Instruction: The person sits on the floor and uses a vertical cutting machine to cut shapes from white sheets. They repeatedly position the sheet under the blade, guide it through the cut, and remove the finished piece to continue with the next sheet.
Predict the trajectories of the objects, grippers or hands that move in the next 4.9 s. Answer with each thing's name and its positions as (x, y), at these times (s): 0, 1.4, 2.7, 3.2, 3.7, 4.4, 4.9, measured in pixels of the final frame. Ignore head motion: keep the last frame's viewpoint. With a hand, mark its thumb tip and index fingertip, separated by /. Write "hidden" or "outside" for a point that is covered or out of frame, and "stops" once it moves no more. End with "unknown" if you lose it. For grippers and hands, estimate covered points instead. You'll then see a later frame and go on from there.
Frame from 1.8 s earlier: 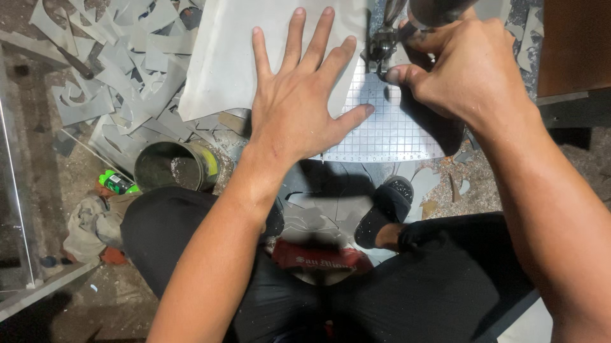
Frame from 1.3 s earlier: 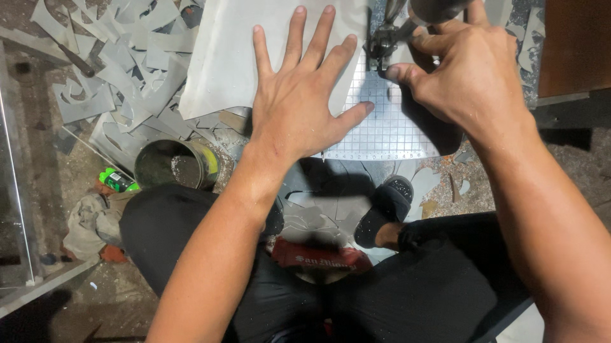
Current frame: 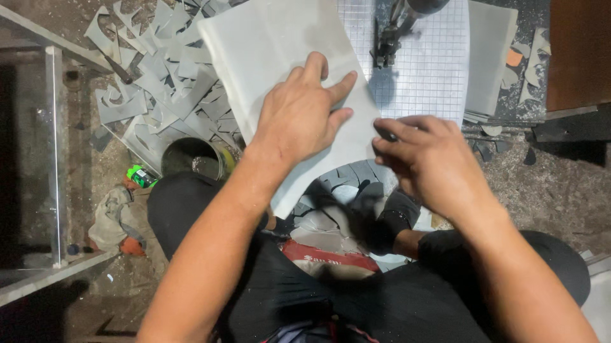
white sheet with curved cut edge: (291, 95) (436, 199) (492, 63) (488, 70) (489, 66) (497, 46) (498, 42)
left hand: (347, 113)/(354, 74) (386, 251)/(373, 235) (384, 140)/(371, 98) (384, 146)/(370, 105) (385, 144)/(368, 103) (406, 138)/(377, 94) (406, 135)/(379, 90)
right hand: (392, 166)/(376, 140) (363, 177)/(373, 137) (407, 70)/(412, 43) (405, 73)/(404, 52) (404, 69)/(405, 54) (416, 50)/(412, 37) (420, 45)/(414, 24)

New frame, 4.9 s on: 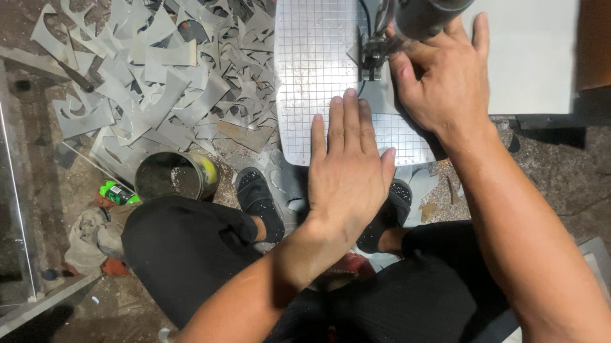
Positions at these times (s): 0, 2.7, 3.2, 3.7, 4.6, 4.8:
white sheet with curved cut edge: (479, 46) (485, 47) (485, 47) (485, 47) (484, 34) (481, 29)
right hand: (399, 57)/(391, 34) outside outside outside/(414, 8) (398, 60)/(394, 38) (395, 56)/(395, 36)

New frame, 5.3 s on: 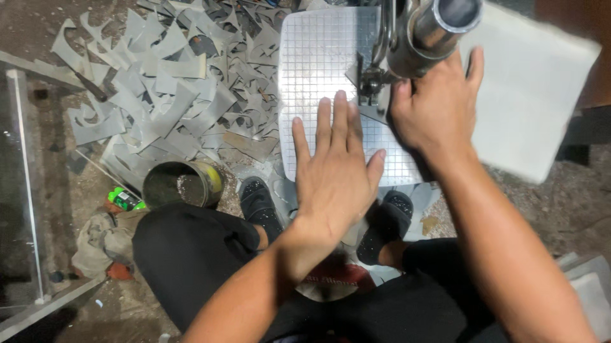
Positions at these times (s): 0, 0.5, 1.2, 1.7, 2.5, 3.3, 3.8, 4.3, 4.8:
white sheet with curved cut edge: (492, 88) (465, 114) (463, 113) (466, 107) (417, 162) (313, 192) (309, 186) (306, 177) (303, 166)
left hand: (381, 151)/(348, 104) (368, 136)/(347, 91) (349, 114)/(344, 63) (349, 104)/(345, 53) (294, 52)/outside (254, 228)/(242, 201) (255, 223)/(242, 196) (252, 209)/(239, 185) (248, 195)/(237, 174)
right hand: (399, 81)/(397, 60) (401, 109)/(411, 68) (406, 86)/(409, 64) (408, 74)/(404, 55) (408, 104)/(438, 73) (398, 174)/(388, 141) (393, 165)/(384, 134) (390, 153)/(382, 124) (390, 140)/(383, 112)

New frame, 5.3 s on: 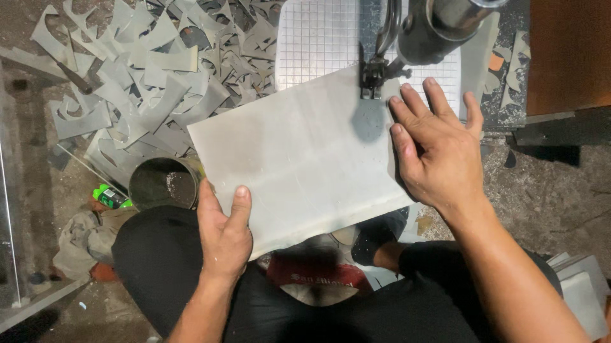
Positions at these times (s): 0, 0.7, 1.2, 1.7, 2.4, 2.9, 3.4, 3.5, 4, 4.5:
white sheet with curved cut edge: (304, 160) (304, 150) (300, 135) (294, 119) (308, 80) (297, 67) (299, 63) (299, 62) (296, 54) (294, 37)
left hand: (245, 188)/(234, 167) (249, 181)/(238, 162) (241, 158)/(232, 138) (232, 128)/(227, 115) (250, 75)/(217, 32) (341, 87)/(309, 30) (341, 76)/(314, 20) (341, 73)/(314, 18) (340, 62)/(312, 9) (341, 48)/outside
right hand: (396, 130)/(391, 102) (400, 112)/(394, 84) (400, 105)/(398, 75) (396, 102)/(396, 72) (396, 92)/(408, 51) (397, 98)/(399, 69) (398, 89)/(394, 60) (399, 87)/(394, 61) (400, 85)/(395, 69) (400, 83)/(399, 72)

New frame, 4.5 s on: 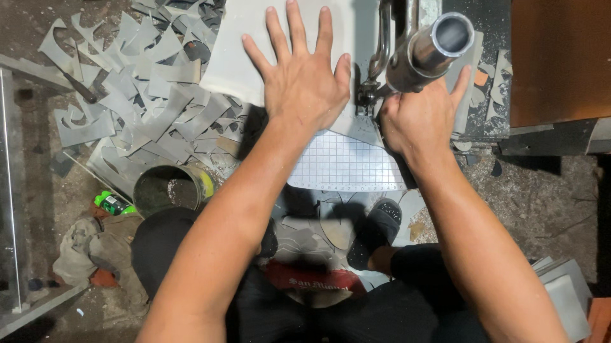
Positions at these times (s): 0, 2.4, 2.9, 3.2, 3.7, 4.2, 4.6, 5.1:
white sheet with curved cut edge: (301, 48) (421, 45) (442, 21) (462, 19) (464, 39) (481, 92) (475, 112) (475, 93)
right hand: (397, 91)/(396, 80) (415, 84)/(418, 71) (412, 81)/(419, 67) (415, 79)/(415, 58) (400, 95)/(395, 60) (402, 99)/(405, 80) (395, 108)/(401, 86) (398, 96)/(399, 78)

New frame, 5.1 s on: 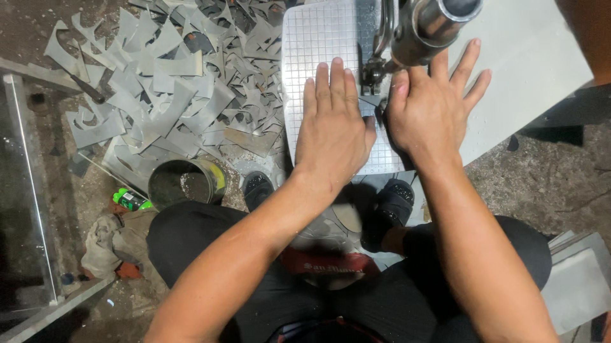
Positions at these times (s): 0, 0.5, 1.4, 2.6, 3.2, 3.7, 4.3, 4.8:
white sheet with curved cut edge: (482, 71) (476, 52) outside (287, 111) (289, 99) (285, 69) (284, 55) (282, 48)
left hand: (370, 122)/(344, 72) (362, 109)/(341, 65) (316, 79)/(316, 32) (375, 154)/(345, 87) (378, 150)/(353, 80) (364, 143)/(354, 66) (363, 132)/(355, 51) (363, 122)/(354, 39)
right hand: (400, 81)/(400, 61) (401, 67)/(399, 18) (424, 69)/(418, 58) (408, 142)/(403, 130) (407, 148)/(405, 134) (409, 143)/(395, 129) (396, 131)/(391, 121) (396, 119)/(393, 112)

